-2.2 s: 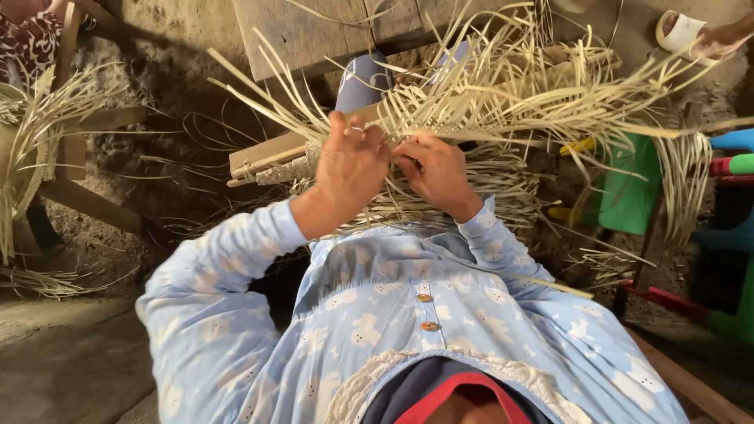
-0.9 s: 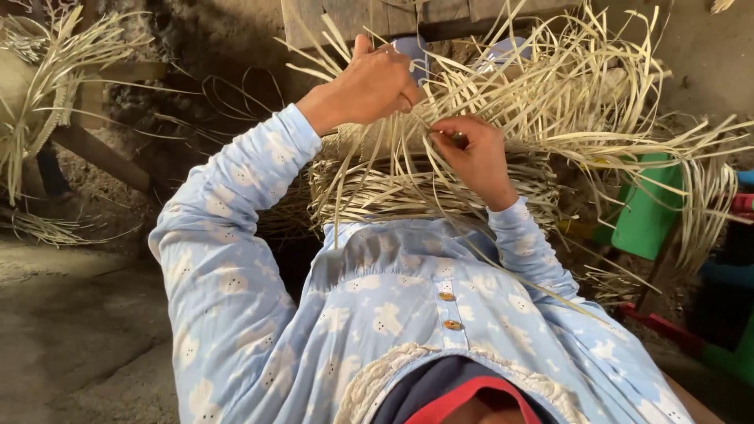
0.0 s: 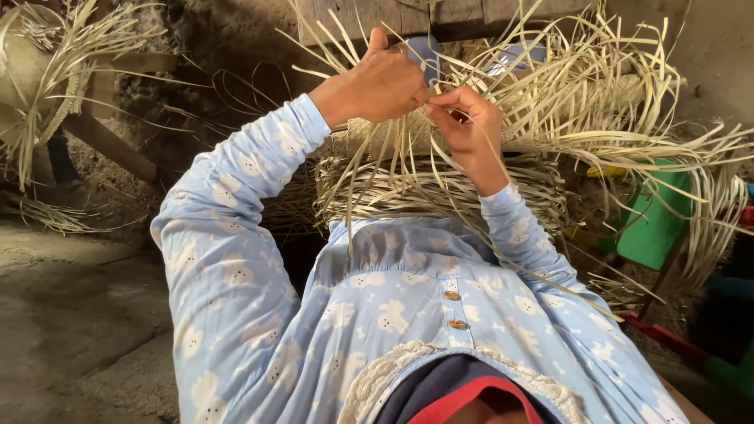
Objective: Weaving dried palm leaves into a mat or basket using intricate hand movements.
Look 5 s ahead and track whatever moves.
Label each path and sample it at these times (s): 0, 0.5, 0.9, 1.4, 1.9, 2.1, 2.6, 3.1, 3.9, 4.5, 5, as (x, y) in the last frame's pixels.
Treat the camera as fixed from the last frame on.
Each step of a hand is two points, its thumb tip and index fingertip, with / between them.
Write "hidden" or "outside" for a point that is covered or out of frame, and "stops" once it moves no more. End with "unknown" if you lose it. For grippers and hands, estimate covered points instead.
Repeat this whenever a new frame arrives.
partly woven palm leaf mat: (489, 115) (489, 115) (487, 114) (483, 121) (479, 123) (475, 127) (477, 121) (483, 127) (494, 131) (489, 134) (485, 122)
left hand: (407, 98)/(397, 109) (395, 96)/(386, 117) (399, 114)/(392, 127) (400, 122)/(392, 136) (394, 103)/(381, 123) (400, 111)/(390, 128) (404, 116)/(394, 131) (409, 116)/(402, 130) (415, 121)/(403, 136) (418, 126)/(407, 137) (405, 111)/(391, 127)
right hand: (428, 111)/(431, 108) (416, 138)/(407, 130) (466, 48)/(460, 33) (435, 78)/(448, 79) (442, 81)/(462, 84) (436, 79)/(450, 88) (431, 80)/(445, 82) (437, 84)/(443, 85) (495, 132)/(475, 106) (509, 127)/(457, 87) (449, 135)/(443, 130)

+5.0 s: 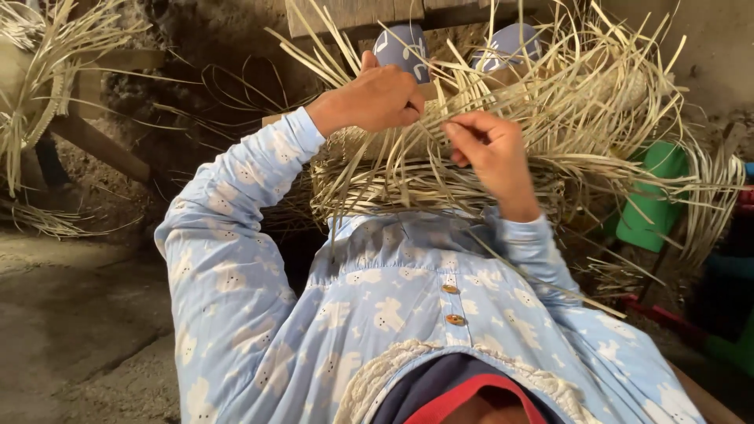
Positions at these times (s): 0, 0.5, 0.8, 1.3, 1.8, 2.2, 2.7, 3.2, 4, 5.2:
left hand: (403, 108)/(388, 125) (410, 108)/(404, 123) (412, 109)/(400, 126) (406, 111)/(395, 127) (400, 109)/(386, 122) (403, 108)/(391, 123) (406, 109)/(389, 119) (406, 109)/(390, 117) (412, 114)/(395, 117) (406, 109)/(384, 117)
right hand: (448, 131)/(442, 127) (422, 138)/(410, 136) (426, 138)/(423, 137) (473, 100)/(461, 101) (438, 119)/(432, 126) (430, 127)/(427, 126) (425, 135)/(426, 127) (449, 128)/(439, 117) (418, 141)/(414, 135) (435, 110)/(433, 113)

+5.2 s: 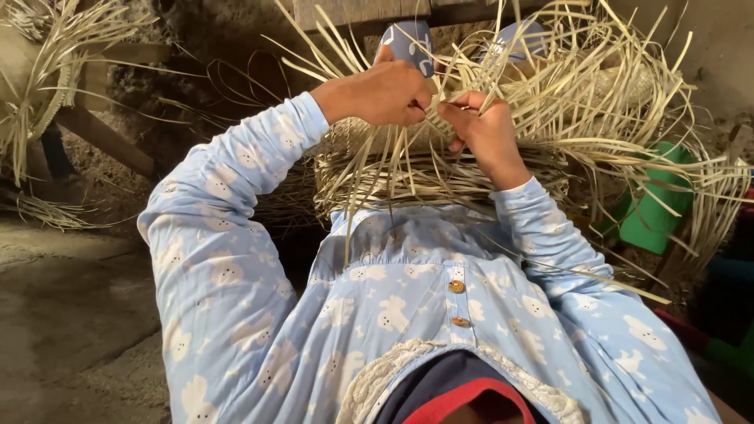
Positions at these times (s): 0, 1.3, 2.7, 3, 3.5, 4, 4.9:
left hand: (415, 109)/(392, 117) (419, 118)/(397, 120) (426, 119)/(404, 119) (418, 115)/(405, 114) (424, 116)/(403, 113) stops
right hand: (443, 110)/(442, 112) (426, 138)/(422, 140) (421, 148)/(417, 144) (436, 147)/(439, 141) (436, 149)/(427, 142) (431, 147)/(430, 153) (452, 127)/(449, 122)

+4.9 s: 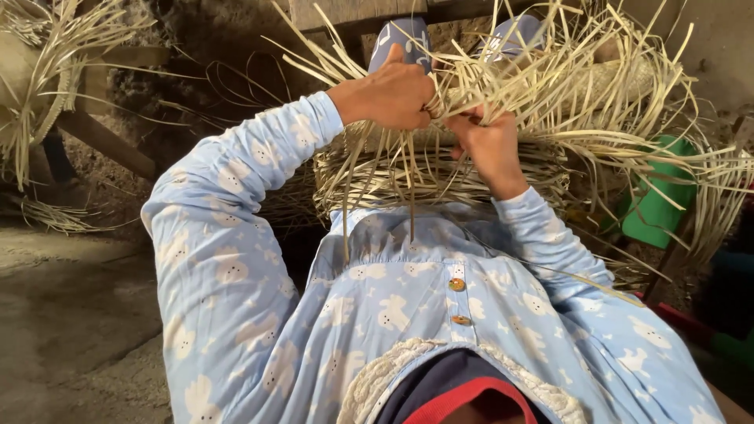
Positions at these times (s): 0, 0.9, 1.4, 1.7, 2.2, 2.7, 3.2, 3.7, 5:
left hand: (421, 117)/(403, 118) (428, 116)/(421, 109) (432, 116)/(449, 86) (420, 125)/(416, 119) (425, 120)/(430, 98) (427, 124)/(428, 115) (431, 118)/(432, 104) (427, 126)/(423, 115) (435, 132)/(428, 117)
right hand: (450, 124)/(447, 119) (439, 140)/(434, 142) (433, 142)/(426, 146) (478, 100)/(477, 98) (456, 115)/(457, 119) (431, 145)/(430, 140) (442, 140)/(434, 138) (503, 99)/(500, 100) (580, 151)/(499, 117)

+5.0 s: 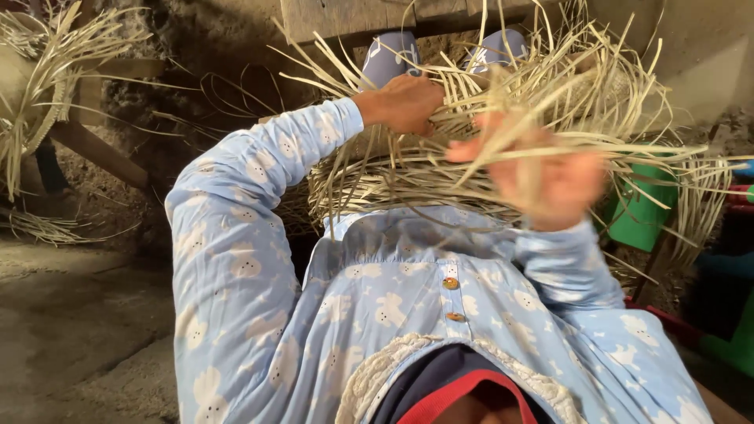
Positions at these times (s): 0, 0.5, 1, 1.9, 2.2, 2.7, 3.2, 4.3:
partly woven palm leaf mat: (485, 113) (485, 112) (481, 114) (479, 109) (485, 107) (486, 112) (477, 118) (458, 113)
left hand: (425, 135)/(418, 120) (422, 131)/(417, 120) (427, 126)/(415, 119) (450, 111)/(453, 115) (521, 54)/(518, 57) (434, 55)/(417, 60) (379, 115)/(365, 102) (330, 209)/(337, 197)
right hand: (562, 150)/(484, 118) (710, 253)/(709, 204) unknown

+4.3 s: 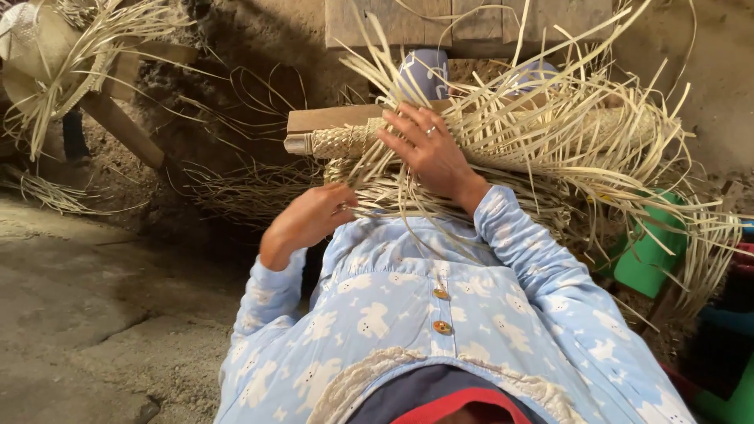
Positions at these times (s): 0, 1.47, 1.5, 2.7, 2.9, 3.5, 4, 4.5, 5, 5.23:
partly woven palm leaf mat: (485, 133) (485, 138) (486, 138) (498, 135) (513, 129) (521, 128) (519, 132) (525, 131) (532, 127) (551, 129)
left hand: (348, 207)/(356, 196) (413, 176)/(381, 123) (408, 172)/(384, 124) (420, 98)/(428, 77) (455, 140)/(441, 107) (471, 139)/(476, 130) (485, 139)/(491, 138) (487, 144)/(486, 141) (498, 121)/(507, 88) (465, 114)/(508, 76)
right hand: (402, 141)/(377, 129) (396, 130)/(398, 126) (396, 129)/(399, 124) (486, 183)/(480, 157) (520, 144)/(517, 116) (499, 151)/(485, 146) (479, 146)/(484, 151) (488, 157)/(490, 161) (500, 179)/(500, 166) (497, 122)/(499, 110)

